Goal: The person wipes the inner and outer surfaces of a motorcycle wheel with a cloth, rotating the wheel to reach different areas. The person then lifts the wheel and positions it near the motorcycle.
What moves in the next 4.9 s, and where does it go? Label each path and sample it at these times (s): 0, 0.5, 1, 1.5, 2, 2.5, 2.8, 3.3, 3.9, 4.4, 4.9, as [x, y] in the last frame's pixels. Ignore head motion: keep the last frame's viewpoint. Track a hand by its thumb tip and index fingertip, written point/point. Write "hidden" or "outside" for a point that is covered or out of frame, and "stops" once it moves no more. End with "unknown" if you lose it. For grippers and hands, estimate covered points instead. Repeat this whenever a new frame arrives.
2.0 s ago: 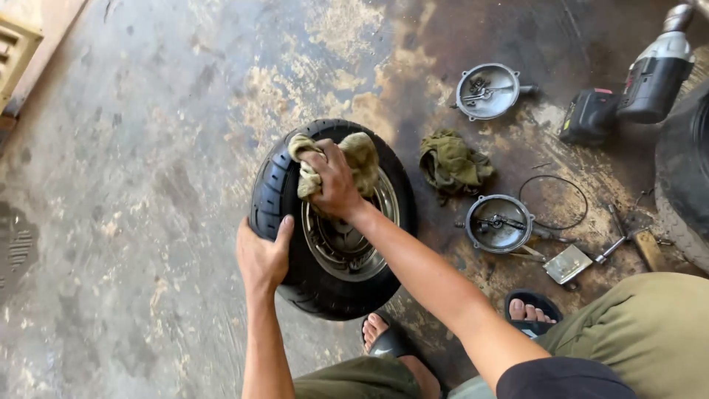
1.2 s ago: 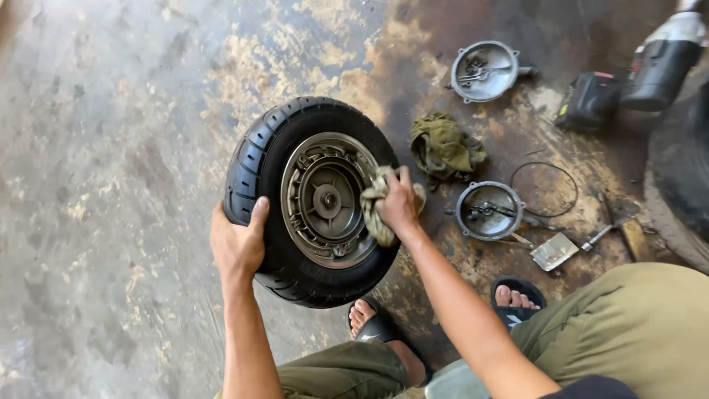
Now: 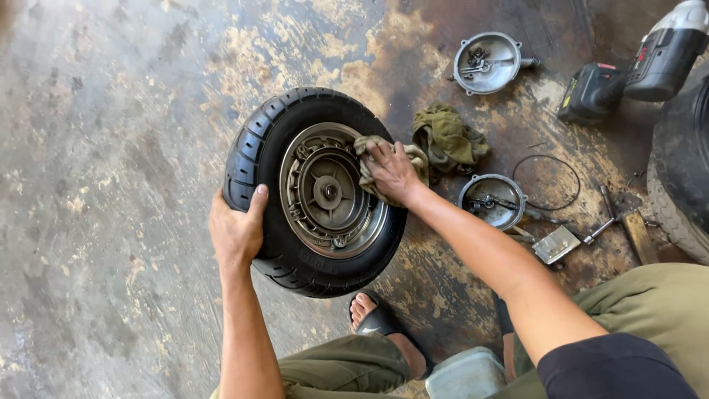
motorcycle wheel with black tire: [315, 193] [317, 197] [317, 197] [317, 194] [315, 196] [313, 189] [308, 187] [308, 180] [316, 170] [312, 169] [308, 173]
light khaki rag: [388, 166] [387, 175] [389, 167] [405, 161] [406, 166] [407, 171] [404, 171] [408, 175] [397, 217] [399, 209] [382, 217]
right hand: [377, 166]/[365, 155] [381, 174]/[373, 165] [378, 169]/[378, 166] [377, 172]/[381, 165] [380, 175]/[379, 173] [387, 187]/[383, 188] [405, 199]/[384, 196] [386, 198]/[383, 197] [383, 234]/[373, 227] [379, 238]/[359, 226] [350, 234]/[341, 229]

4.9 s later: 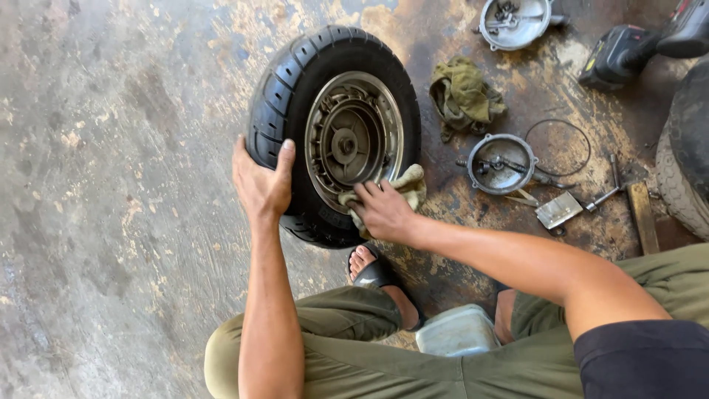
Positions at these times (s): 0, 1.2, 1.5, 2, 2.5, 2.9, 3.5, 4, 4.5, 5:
light khaki rag: [395, 193] [380, 199] [373, 182] [404, 172] [367, 192] [362, 201] [353, 207] [396, 176] [407, 144] [405, 127]
right hand: [362, 207]/[352, 202] [362, 199]/[361, 196] [346, 196]/[347, 195] [411, 186]/[396, 175] [360, 198]/[349, 174] [339, 224]/[343, 201] [334, 221]/[337, 198] [399, 207]/[389, 186] [403, 160]/[407, 144] [406, 140]/[411, 119]

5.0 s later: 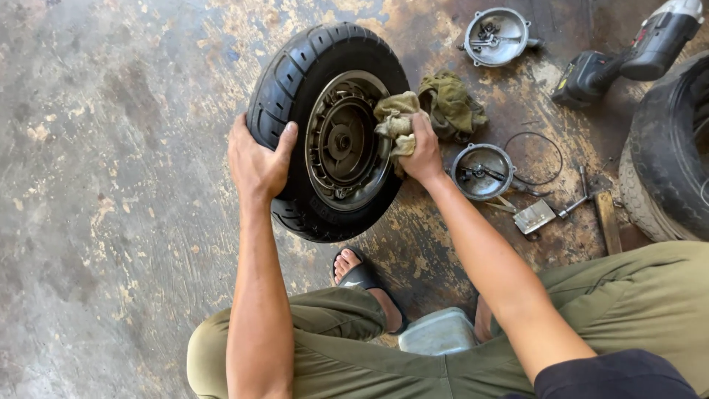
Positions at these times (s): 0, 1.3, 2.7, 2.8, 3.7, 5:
motorcycle wheel with black tire: [329, 132] [330, 131] [350, 146] [350, 149] [323, 176] [320, 155]
light khaki rag: [397, 126] [395, 177] [416, 255] [416, 255] [438, 177] [408, 194]
left hand: [295, 127]/[248, 115] [298, 121]/[251, 111] [319, 93]/[285, 78] [345, 141]/[293, 72] [324, 157]/[305, 85] [284, 117]/[247, 86]
right hand: [397, 140]/[402, 119] [394, 185]/[394, 165] [373, 229]/[391, 176] [380, 230]/[397, 176] [458, 159]/[473, 145] [397, 188]/[406, 176]

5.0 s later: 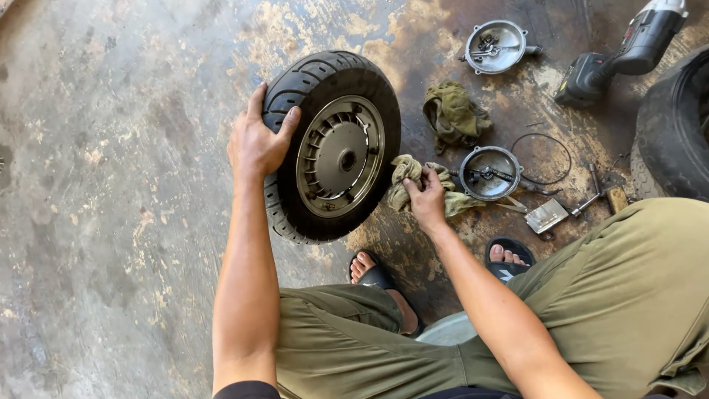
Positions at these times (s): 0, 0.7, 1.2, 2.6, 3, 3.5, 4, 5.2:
motorcycle wheel with black tire: [331, 146] [328, 143] [322, 137] [317, 144] [315, 145] [319, 146] [322, 148] [327, 150]
light khaki rag: [421, 187] [412, 200] [420, 192] [397, 174] [407, 193] [404, 203] [405, 207] [410, 211]
left hand: [297, 110]/[265, 87] [296, 110]/[263, 88] [288, 106]/[252, 85] [278, 117]/[243, 95] [276, 114]/[240, 94] [280, 114]/[245, 93] [284, 120]/[249, 98] [290, 121]/[257, 100]
right hand: [409, 182]/[418, 169] [362, 201]/[355, 200] [366, 192]/[369, 175] [399, 141]/[394, 141] [385, 177]/[386, 156] [347, 221]/[342, 204] [345, 229]/[335, 211] [355, 224]/[352, 211]

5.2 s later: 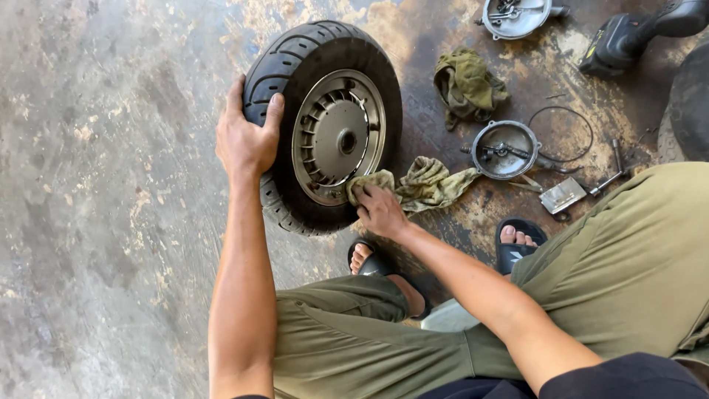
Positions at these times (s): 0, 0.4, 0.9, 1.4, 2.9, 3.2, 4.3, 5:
light khaki rag: [417, 186] [409, 187] [415, 184] [392, 203] [400, 198] [402, 198] [397, 199] [391, 199]
right hand: [359, 203]/[356, 190] [340, 205]/[335, 197] [335, 204]/[336, 177] [371, 177]/[365, 168] [342, 211]/[337, 200] [338, 208]/[334, 198] [342, 211]/[334, 196] [329, 213]/[323, 200]

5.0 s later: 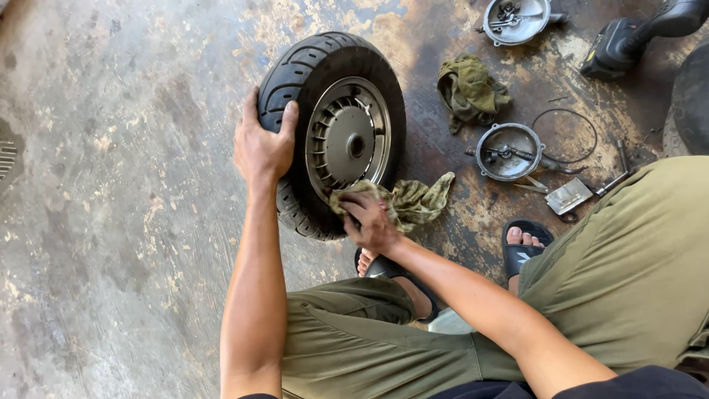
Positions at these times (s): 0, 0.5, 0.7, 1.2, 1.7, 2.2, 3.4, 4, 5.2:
motorcycle wheel with black tire: [332, 135] [340, 136] [335, 135] [336, 141] [335, 145] [332, 150] [325, 148] [326, 146] [330, 144]
left hand: [295, 106]/[258, 91] [301, 111]/[264, 91] [297, 112]/[258, 94] [299, 116]/[262, 98] [295, 119]/[259, 104] [291, 122]/[255, 110] [285, 121]/[248, 108] stops
right hand: [342, 215]/[336, 203] [338, 211]/[333, 203] [344, 210]/[341, 201] [335, 207]/[331, 207] [341, 194]/[333, 190] [341, 209]/[336, 201] [330, 216]/[319, 201] [349, 181]/[345, 168] [311, 154]/[305, 146]

